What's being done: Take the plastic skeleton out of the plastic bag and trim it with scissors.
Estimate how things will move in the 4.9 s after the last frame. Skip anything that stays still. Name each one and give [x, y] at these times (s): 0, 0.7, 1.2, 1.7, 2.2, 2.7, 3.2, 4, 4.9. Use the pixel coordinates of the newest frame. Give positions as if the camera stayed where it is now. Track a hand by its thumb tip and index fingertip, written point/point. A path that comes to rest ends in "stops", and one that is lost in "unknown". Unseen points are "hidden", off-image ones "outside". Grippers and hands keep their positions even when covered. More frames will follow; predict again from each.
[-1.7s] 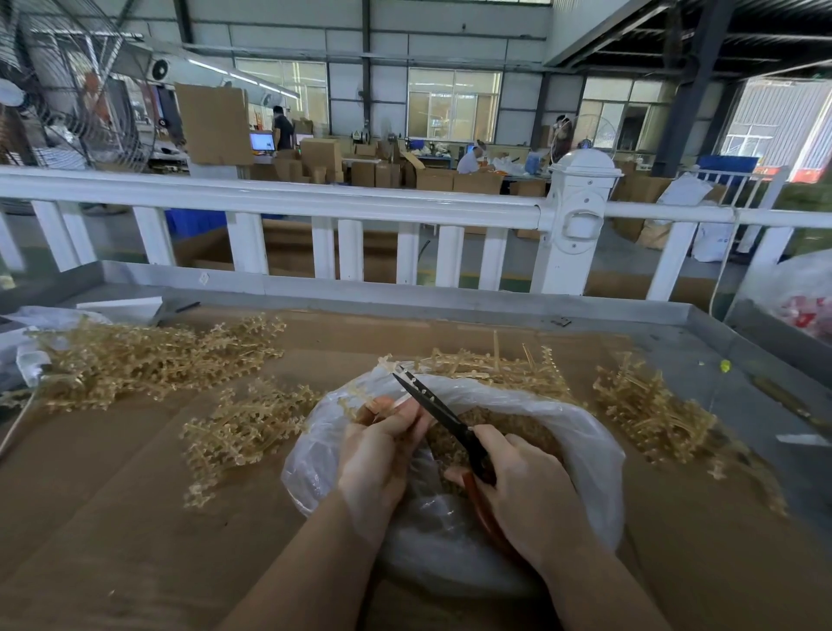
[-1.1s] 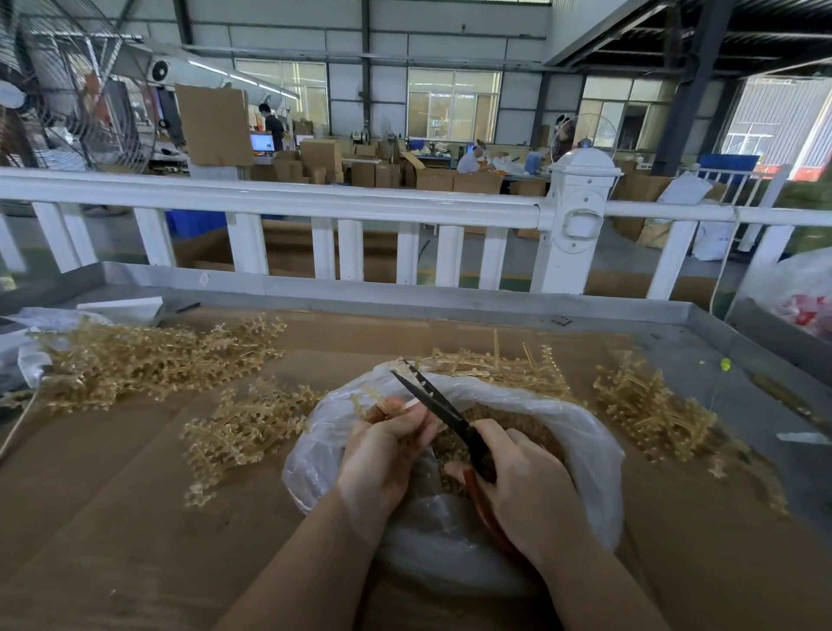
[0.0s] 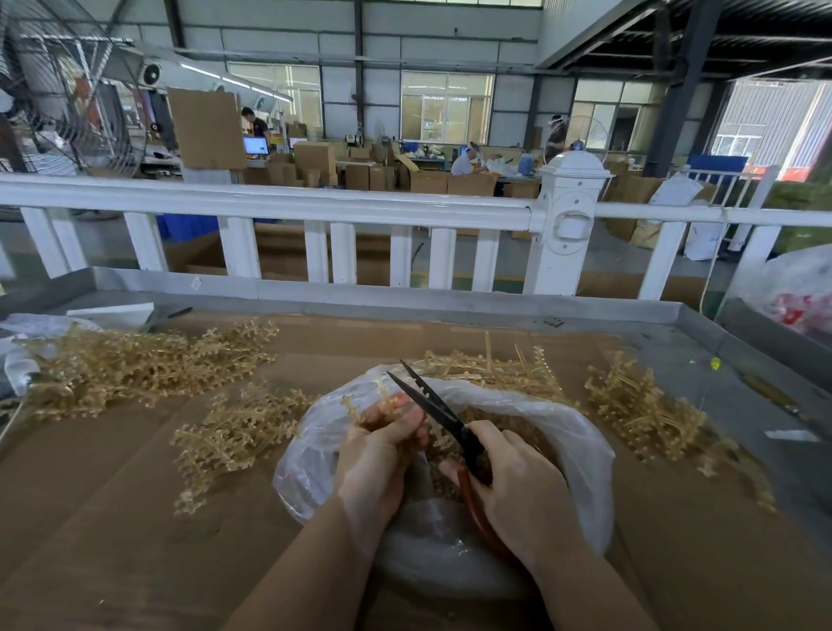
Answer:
left hand: [425, 418]/[424, 402] [427, 417]/[429, 410] [425, 411]/[425, 405] [427, 414]/[427, 412] [419, 409]/[410, 406] [423, 407]/[408, 408] [423, 407]/[410, 407] [426, 401]/[418, 400] [410, 403]/[417, 398]
right hand: [439, 459]/[453, 430] [440, 459]/[455, 430] [437, 458]/[453, 427] [441, 465]/[456, 427] [442, 466]/[451, 428] [441, 458]/[452, 423] [440, 460]/[454, 424] [453, 442]/[447, 421] [431, 447]/[443, 418]

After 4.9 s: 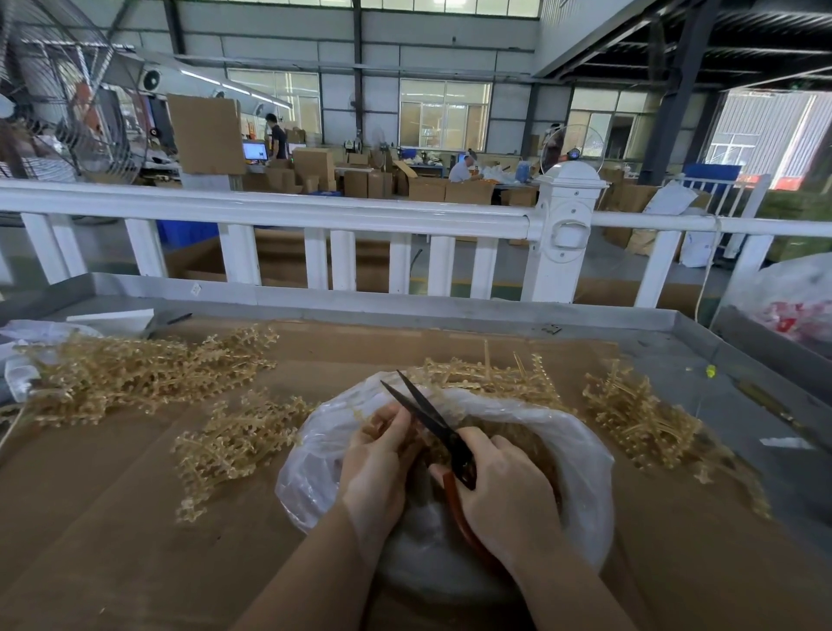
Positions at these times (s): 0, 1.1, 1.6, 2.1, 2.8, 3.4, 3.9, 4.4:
golden plastic skeleton sprig: [402, 418] [390, 394] [387, 397] [389, 400] [389, 403] [402, 407] [402, 418] [410, 422]
left hand: [410, 410]/[418, 405] [410, 418]/[401, 399] [406, 419]/[405, 403] [414, 423]/[415, 407] [413, 424]/[410, 407] [414, 417]/[419, 398] [405, 412]/[404, 416] [411, 423]/[421, 412]
right hand: [432, 454]/[443, 425] [441, 466]/[453, 431] [440, 475]/[451, 433] [438, 473]/[448, 437] [437, 475]/[452, 442] [440, 469]/[453, 433] [439, 471]/[452, 435] [436, 474]/[449, 440]

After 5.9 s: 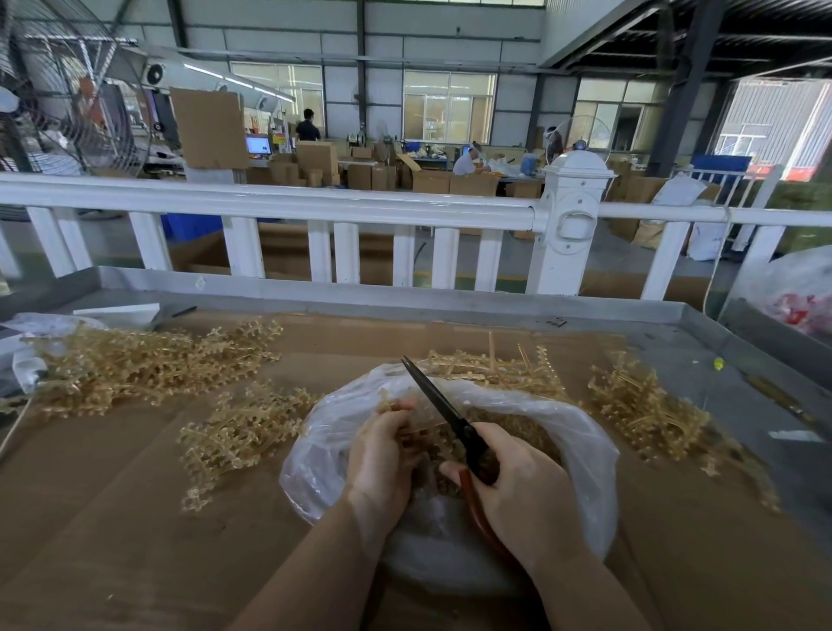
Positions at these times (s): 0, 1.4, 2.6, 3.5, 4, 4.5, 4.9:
golden plastic skeleton sprig: [419, 433] [416, 403] [416, 399] [405, 388] [410, 389] stops
left hand: [408, 417]/[424, 407] [430, 423]/[421, 393] [427, 423]/[429, 400] [416, 413]/[409, 375] [419, 422]/[388, 368] [420, 428]/[396, 369] [418, 402]/[409, 373]

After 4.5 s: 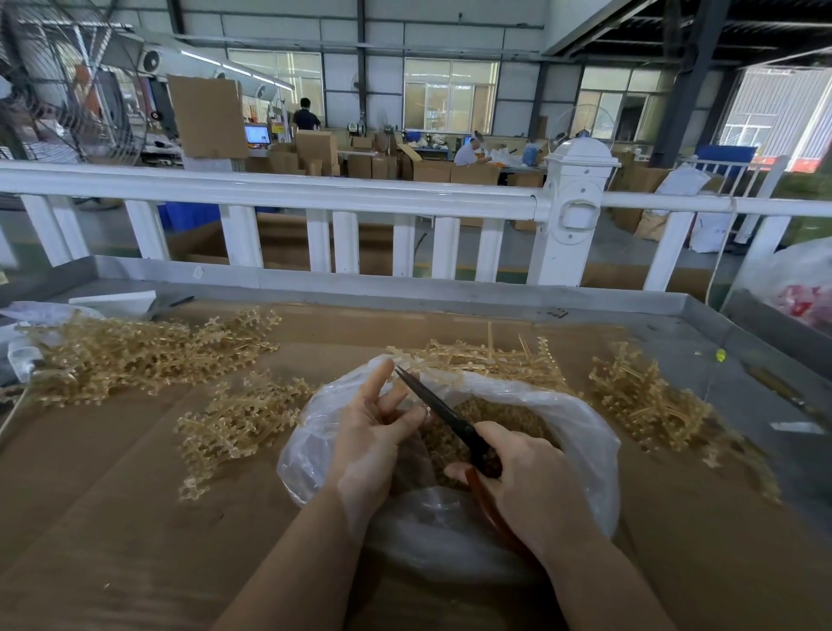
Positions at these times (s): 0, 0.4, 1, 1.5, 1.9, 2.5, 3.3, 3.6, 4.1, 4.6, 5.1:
left hand: [420, 419]/[395, 360] [418, 392]/[408, 364] [405, 404]/[400, 372] [405, 405]/[394, 373] [398, 403]/[380, 374] [396, 398]/[372, 378] [398, 400]/[383, 381] [401, 402]/[403, 382] [402, 389]/[403, 391] [404, 400]/[404, 396] [418, 411]/[425, 405]

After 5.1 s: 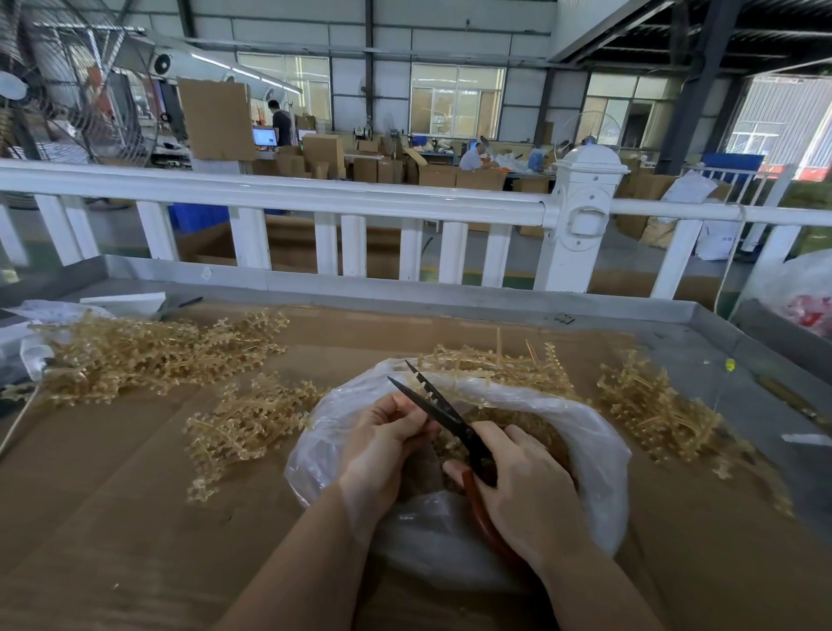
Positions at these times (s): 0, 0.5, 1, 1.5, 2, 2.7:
black scissors with red-brown handles: [473, 442] [470, 442] [473, 442] [472, 442] [474, 443] [490, 451]
golden plastic skeleton sprig: [426, 397] [429, 401] [435, 404] [440, 407] [445, 413] [444, 435]
right hand: [443, 457]/[459, 426] [437, 458]/[457, 427] [438, 455]/[456, 423] [439, 457]/[459, 429] [444, 451]/[463, 423] [477, 461]/[490, 407]

